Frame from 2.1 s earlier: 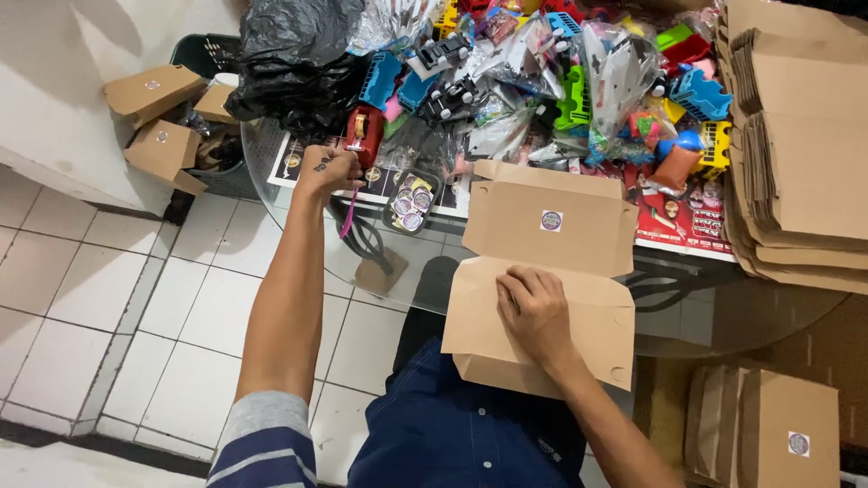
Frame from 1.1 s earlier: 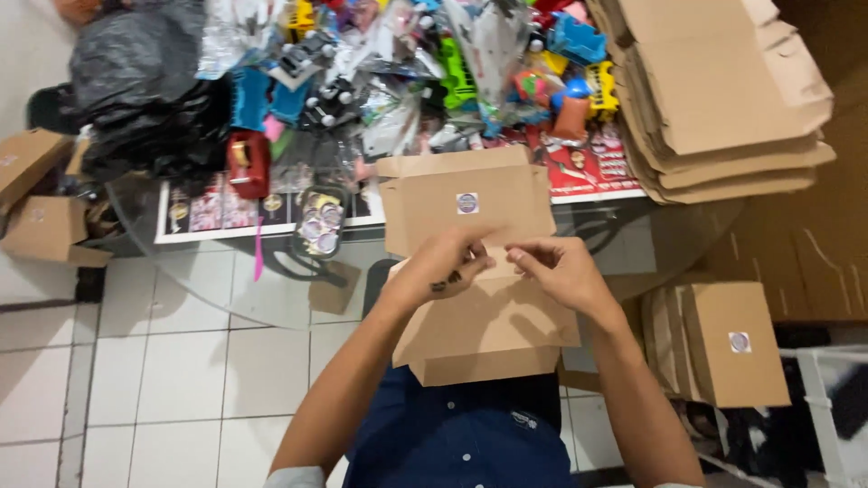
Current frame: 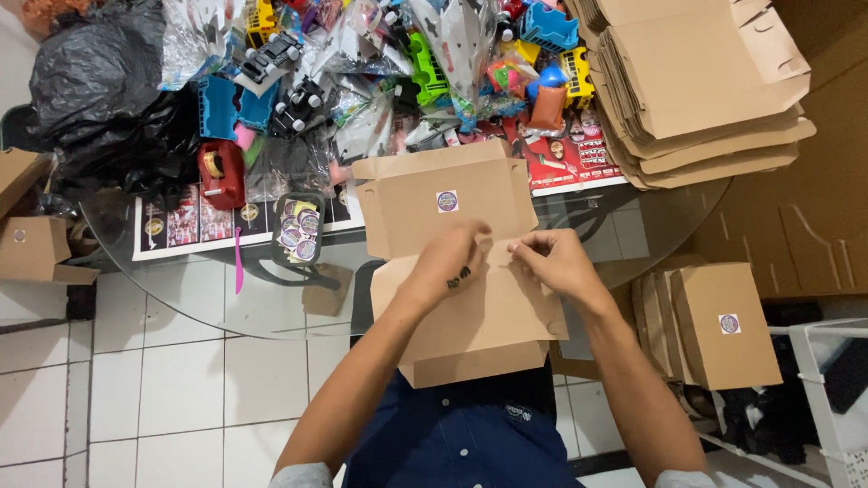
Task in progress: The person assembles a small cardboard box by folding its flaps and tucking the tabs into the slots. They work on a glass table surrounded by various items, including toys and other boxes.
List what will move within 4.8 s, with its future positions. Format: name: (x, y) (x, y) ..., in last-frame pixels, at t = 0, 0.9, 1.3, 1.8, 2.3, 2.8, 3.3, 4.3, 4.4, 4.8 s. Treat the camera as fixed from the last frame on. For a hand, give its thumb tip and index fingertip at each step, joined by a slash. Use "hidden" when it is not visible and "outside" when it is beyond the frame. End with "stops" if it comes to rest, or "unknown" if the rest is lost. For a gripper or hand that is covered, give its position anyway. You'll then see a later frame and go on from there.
left hand: (480, 251)/(489, 232) (481, 263)/(482, 237) (482, 268)/(482, 239) (484, 267)/(484, 235) (483, 267)/(488, 242) (481, 268)/(495, 252) (475, 270)/(483, 259) (473, 276)/(481, 261) (473, 275)/(479, 263) (476, 276)/(497, 251)
right hand: (515, 251)/(510, 252) (508, 249)/(507, 249) (507, 247)/(505, 247) (507, 248)/(506, 247) (509, 247)/(507, 246) (503, 244)/(509, 242) (513, 246)/(529, 259) (500, 248)/(521, 254) stops

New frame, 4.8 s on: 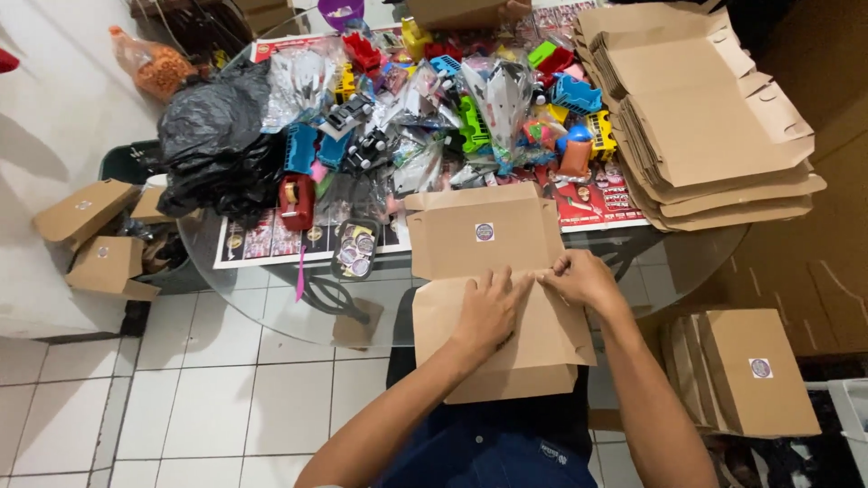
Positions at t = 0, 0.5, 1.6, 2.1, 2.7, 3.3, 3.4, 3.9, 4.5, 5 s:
left hand: (510, 299)/(530, 277) (515, 301)/(534, 273) (509, 307)/(518, 276) (513, 303)/(516, 278) (429, 315)/(416, 279) (435, 312)/(423, 284) (435, 309)/(423, 284) (435, 311)/(425, 283) (401, 294)/(403, 277) (412, 274)/(414, 261)
right hand: (540, 280)/(555, 281) (552, 280)/(557, 280) (520, 311)/(541, 269) (525, 308)/(536, 270) (563, 289)/(588, 264) (598, 269)/(593, 249) (595, 267)/(585, 255) (581, 275)/(582, 265) (577, 278)/(581, 261) (548, 246)/(564, 234)

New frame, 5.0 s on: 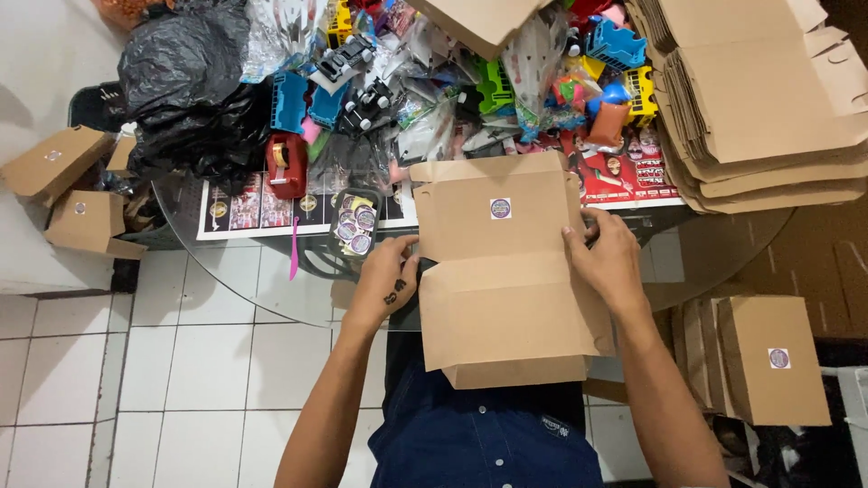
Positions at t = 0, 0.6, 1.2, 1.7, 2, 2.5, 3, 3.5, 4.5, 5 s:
brown cardboard box with round sticker: (507, 267) (508, 247) (519, 235) (521, 239) (520, 242) (517, 244) (546, 267) (511, 210) (507, 251) (529, 250)
left hand: (415, 255)/(417, 239) (423, 251)/(422, 220) (447, 274)/(443, 253) (447, 275)/(440, 256) (434, 271)/(439, 252) (419, 310)/(429, 298) (560, 387)/(549, 321) (446, 287)/(442, 274) (429, 273)/(411, 263) (450, 261)/(432, 257)
right hand: (567, 228)/(585, 213) (584, 207)/(598, 201) (588, 185)/(608, 174) (636, 281)/(640, 279) (628, 311)/(626, 324) (616, 313)/(626, 324) (648, 311)/(657, 299) (641, 315)/(646, 277) (590, 253)/(594, 236) (483, 239)/(484, 227)

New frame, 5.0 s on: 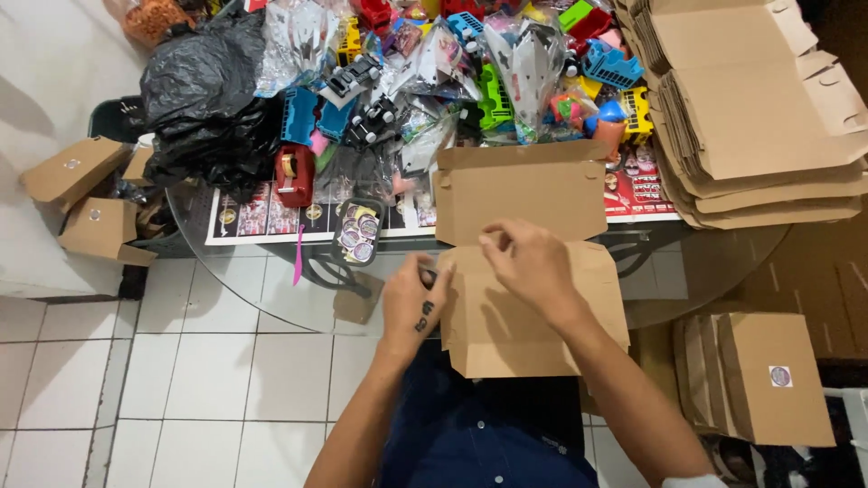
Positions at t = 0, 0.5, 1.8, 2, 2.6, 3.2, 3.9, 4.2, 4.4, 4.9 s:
brown cardboard box with round sticker: (526, 258) (528, 255) (528, 263) (529, 263) (530, 269) (537, 275) (538, 267) stops
left hand: (449, 267)/(432, 264) (445, 180)/(439, 186) (453, 297)/(448, 295) (449, 295)/(448, 303) (459, 293)/(456, 300) (484, 293)/(482, 299) (458, 266)/(464, 273) (464, 270)/(472, 277) (466, 269)/(474, 279) (464, 272)/(472, 285)
right hand: (481, 245)/(482, 234) (474, 257)/(472, 244) (440, 248)/(472, 276) (423, 252)/(461, 273) (444, 271)/(473, 279) (435, 253)/(471, 275) (474, 266)/(473, 268) (484, 264)/(478, 264) (476, 274)/(470, 270) (478, 277)/(472, 272)

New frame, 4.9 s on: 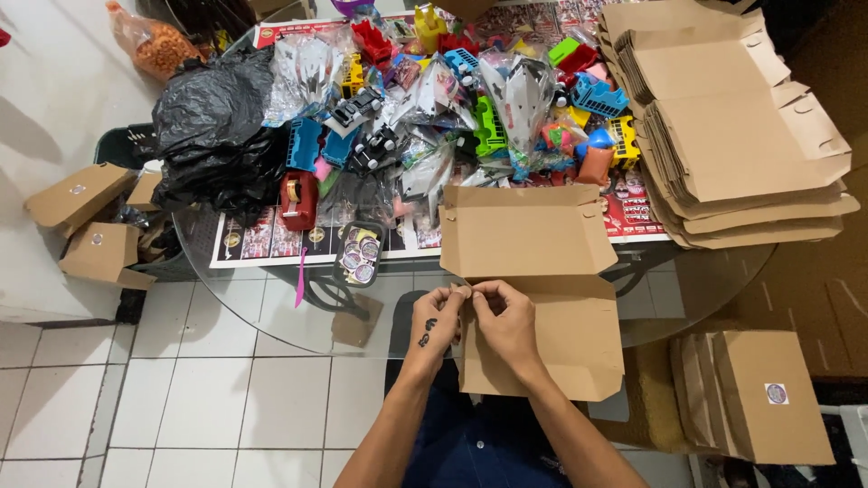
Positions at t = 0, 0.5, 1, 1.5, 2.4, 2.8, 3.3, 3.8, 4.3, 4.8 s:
left hand: (463, 292)/(470, 304) (465, 295)/(471, 310) (464, 297)/(468, 311) (470, 298)/(470, 308) (462, 295)/(466, 305) (464, 291)/(466, 301) (464, 292)/(467, 299) (474, 295)/(471, 295) (476, 301)/(477, 292) (467, 282)/(472, 283)
right hand: (477, 296)/(471, 292) (477, 294)/(472, 291) (474, 292)/(469, 290) (474, 290)/(466, 295) (470, 299)/(467, 299) (469, 299)/(471, 300) (480, 294)/(482, 283) (477, 296)/(474, 300) (475, 296)/(479, 294) (482, 304)/(489, 314)

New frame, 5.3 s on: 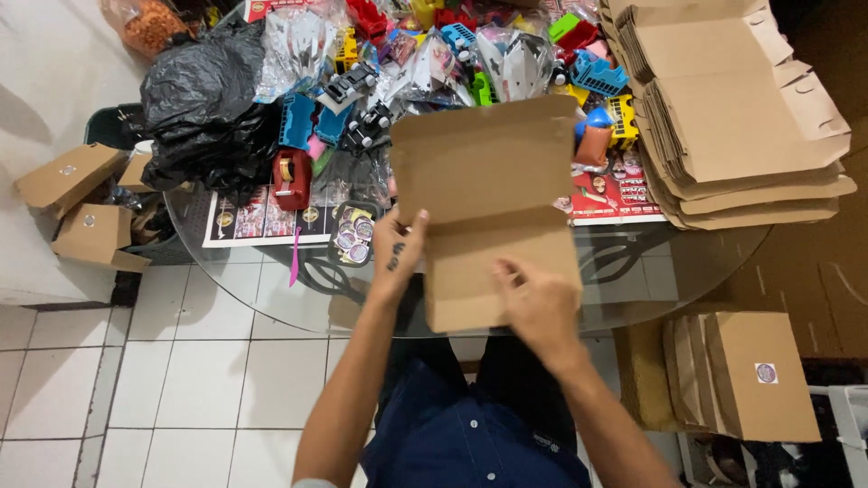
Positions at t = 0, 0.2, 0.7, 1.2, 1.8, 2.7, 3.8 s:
brown cardboard box with round sticker: (488, 217) (476, 222) (471, 222) (473, 222) (470, 221) (478, 230) (478, 231)
left hand: (421, 214)/(426, 220) (417, 210)/(395, 190) (569, 281)/(535, 260) (541, 268)/(536, 262) (542, 244)/(539, 249) (525, 245)/(529, 253) (528, 246)/(528, 253)
right hand: (496, 270)/(500, 267) (553, 241)/(570, 227) (549, 228)/(547, 225) (541, 225)/(540, 222) (545, 223)/(543, 221) (544, 243)/(547, 238) (544, 236)/(540, 231)

